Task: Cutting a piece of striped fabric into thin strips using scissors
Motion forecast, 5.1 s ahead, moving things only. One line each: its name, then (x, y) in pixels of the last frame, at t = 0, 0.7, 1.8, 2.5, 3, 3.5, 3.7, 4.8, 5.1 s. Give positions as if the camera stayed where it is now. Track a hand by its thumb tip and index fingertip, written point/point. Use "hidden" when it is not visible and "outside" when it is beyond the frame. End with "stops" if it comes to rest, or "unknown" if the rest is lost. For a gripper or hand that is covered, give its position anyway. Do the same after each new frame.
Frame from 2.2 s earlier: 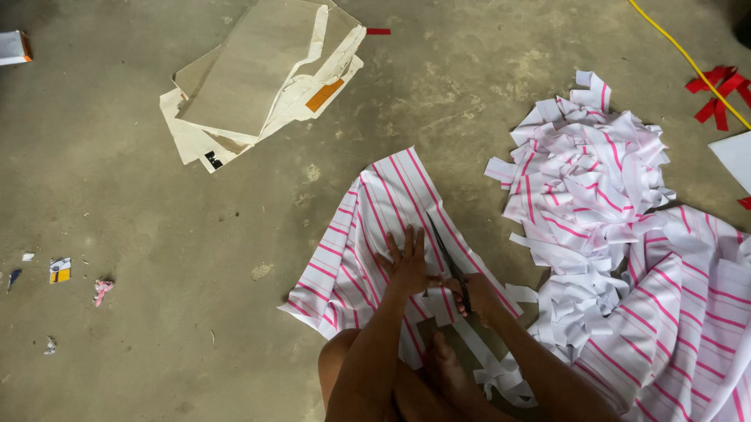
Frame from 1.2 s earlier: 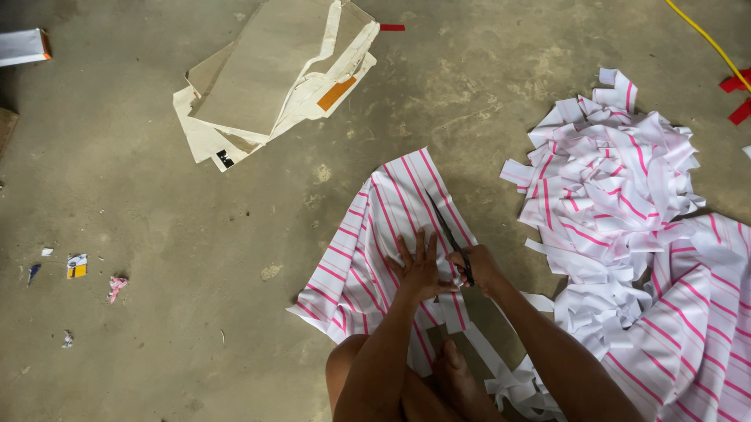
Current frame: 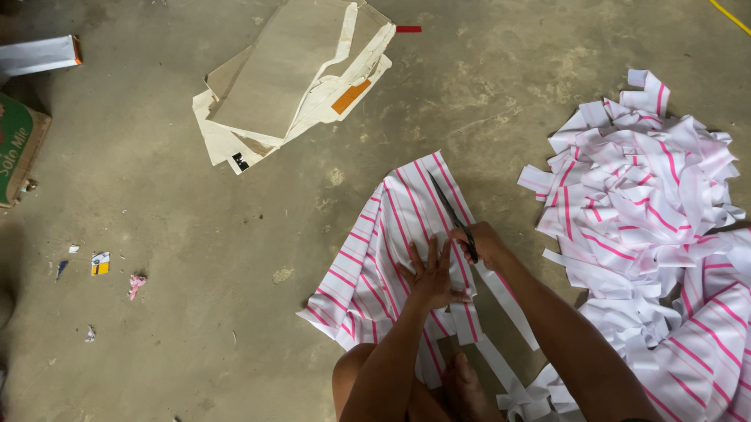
black scissors: (459, 224) (454, 206) (551, 299) (552, 299) (551, 300) (543, 281) (546, 292) (548, 300) (550, 299)
thin pink-striped fabric strip: hidden (488, 256) (488, 256) (491, 259) (568, 184) hidden hidden hidden hidden
left hand: (473, 302)/(446, 242) (471, 300)/(445, 241) (471, 302)/(448, 242) (471, 257)/(467, 246) (568, 197)/(575, 176) outside (637, 382)/(663, 382) (529, 309)/(523, 307) (474, 322)/(479, 316)
right hand: (447, 232)/(457, 243) (441, 214)/(453, 224) (552, 318)/(560, 336) (558, 322)/(550, 328) (550, 320)/(558, 339) (557, 322)/(551, 330) (558, 321)/(552, 332) (545, 319)/(549, 327) (561, 319)/(548, 321)

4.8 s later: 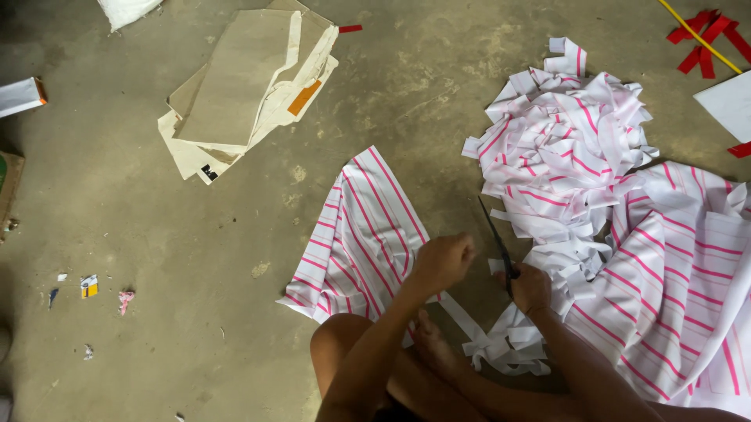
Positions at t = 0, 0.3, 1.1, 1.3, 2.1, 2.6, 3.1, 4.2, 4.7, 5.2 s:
black scissors: (503, 253) (503, 252) (504, 251) (504, 249) (500, 256) (507, 279) (482, 312) (464, 287) (451, 267) (441, 250)
pink-striped white fabric piece: (360, 240) (361, 239) (357, 239) (358, 239) (367, 246) (376, 250) stops
left hand: (472, 255)/(467, 255) (440, 283)/(444, 277) (408, 269)/(404, 264) (423, 285)/(423, 273) (413, 289)/(397, 235) (403, 272)/(403, 279) (422, 274)/(385, 223) stops
right hand: (502, 270)/(508, 278) (513, 267)/(505, 271) (513, 269)/(505, 271) (513, 271)/(507, 275) (511, 285)/(512, 286) (515, 296)/(512, 315) (476, 328)/(492, 342) (454, 300)/(468, 311) (442, 284)/(457, 294) (432, 264)/(445, 275)

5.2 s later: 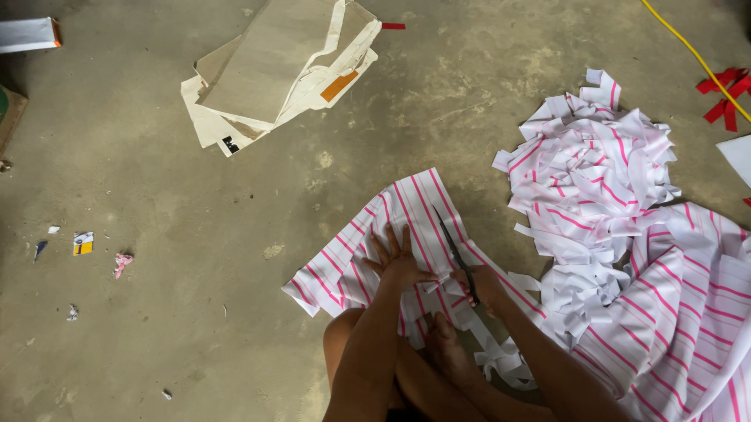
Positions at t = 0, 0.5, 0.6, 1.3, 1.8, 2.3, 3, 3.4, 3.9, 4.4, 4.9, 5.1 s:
black scissors: (459, 259) (455, 247) (454, 246) (447, 234) (445, 230) (440, 217) (440, 212) (443, 210) (446, 208) (448, 209) (483, 231) (512, 273)
right hand: (449, 272)/(459, 285) (444, 259)/(453, 270) (444, 261)/(455, 271) (439, 248)/(448, 260) (437, 242)/(446, 252) (430, 228)/(439, 240) (433, 222)/(442, 232) (437, 221)/(446, 231) (438, 220)/(448, 229) (443, 223)/(451, 229) (472, 249)/(485, 257) (513, 294)/(517, 302)

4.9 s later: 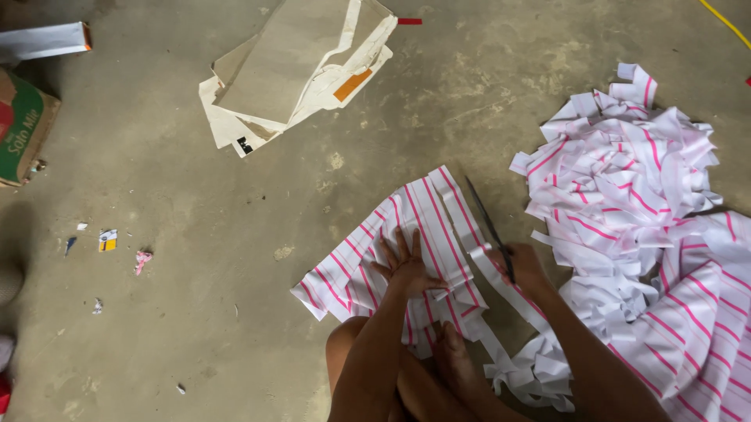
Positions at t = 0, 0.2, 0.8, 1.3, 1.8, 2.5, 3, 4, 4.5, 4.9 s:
black scissors: (496, 237) (526, 282) (521, 292) (515, 288) (513, 287) (516, 289) (520, 289) (489, 309) (474, 291) (471, 284)
pink-striped white fabric piece: (394, 258) (394, 258) (394, 258) (394, 258) (392, 259) (407, 228) (401, 233) (397, 234) (397, 241) (395, 240)
thin pink-striped fabric strip: (481, 250) (481, 250) (479, 246) (522, 152) hidden hidden hidden hidden hidden hidden
left hand: (450, 289)/(414, 232) (448, 289)/(415, 233) (467, 245)/(468, 242) (546, 169)/(552, 162) (405, 210)/(400, 194) (429, 200)/(432, 198) (494, 262)/(513, 250) (451, 275)/(454, 275) (444, 264)/(432, 225) (447, 273)/(425, 224)
right hand: (485, 256)/(497, 264) (527, 304)/(531, 312) (505, 316)/(521, 328) (501, 317)/(514, 322) (501, 319)/(516, 327) (501, 317)/(515, 327) (502, 315)/(519, 327) (482, 321)/(494, 338) (461, 302)/(474, 318) (466, 297)/(469, 314)

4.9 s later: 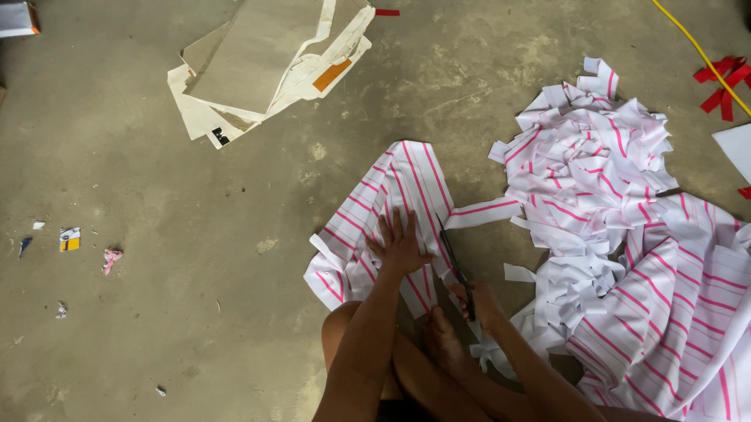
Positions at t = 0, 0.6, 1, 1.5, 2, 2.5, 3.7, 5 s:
black scissors: (458, 270) (453, 254) (452, 248) (448, 238) (442, 227) (483, 260) (469, 283) (447, 242)
pink-striped white fabric piece: (383, 230) (383, 230) (383, 230) (383, 230) (383, 230) (380, 230) (387, 245) (384, 244)
left hand: (435, 259)/(412, 212) (438, 265)/(411, 214) (438, 264)/(412, 213) (438, 265)/(412, 214) (441, 264)/(410, 213) (427, 250)/(423, 245) (411, 266)/(382, 208) (408, 267)/(382, 209)
right hand: (453, 282)/(456, 298) (442, 269)/(454, 282) (441, 262)/(454, 276) (434, 250)/(449, 264) (432, 239)/(442, 249) (475, 276)/(480, 292) (464, 297)/(470, 310) (434, 255)/(447, 267)

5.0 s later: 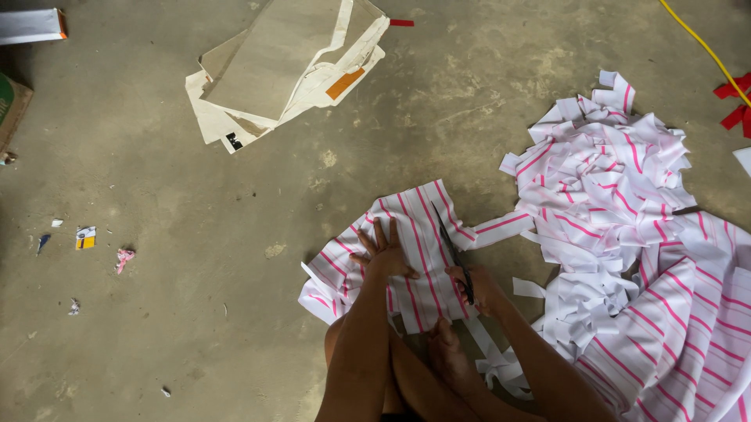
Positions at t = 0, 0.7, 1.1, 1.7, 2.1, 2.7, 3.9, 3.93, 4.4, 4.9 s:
black scissors: (455, 257) (453, 246) (450, 235) (448, 229) (496, 280) (513, 287) stops
pink-striped white fabric piece: (393, 257) (393, 257) (393, 257) (393, 257) (393, 257) (393, 257) (391, 261) (390, 262) (408, 240) (408, 238)
left hand: (416, 280)/(390, 220) (417, 279)/(390, 221) (417, 279)/(391, 221) (418, 280)/(390, 221) (418, 279)/(391, 221) (426, 238)/(421, 212) (409, 223)/(411, 207) (410, 222)/(412, 210) (433, 198)/(431, 183) (445, 281)/(451, 287)
right hand: (442, 269)/(455, 282) (444, 259)/(455, 268) (440, 247)/(451, 258) (438, 240)/(449, 250) (488, 298)/(500, 312) (501, 311)/(511, 316) (498, 315)/(507, 322) stops

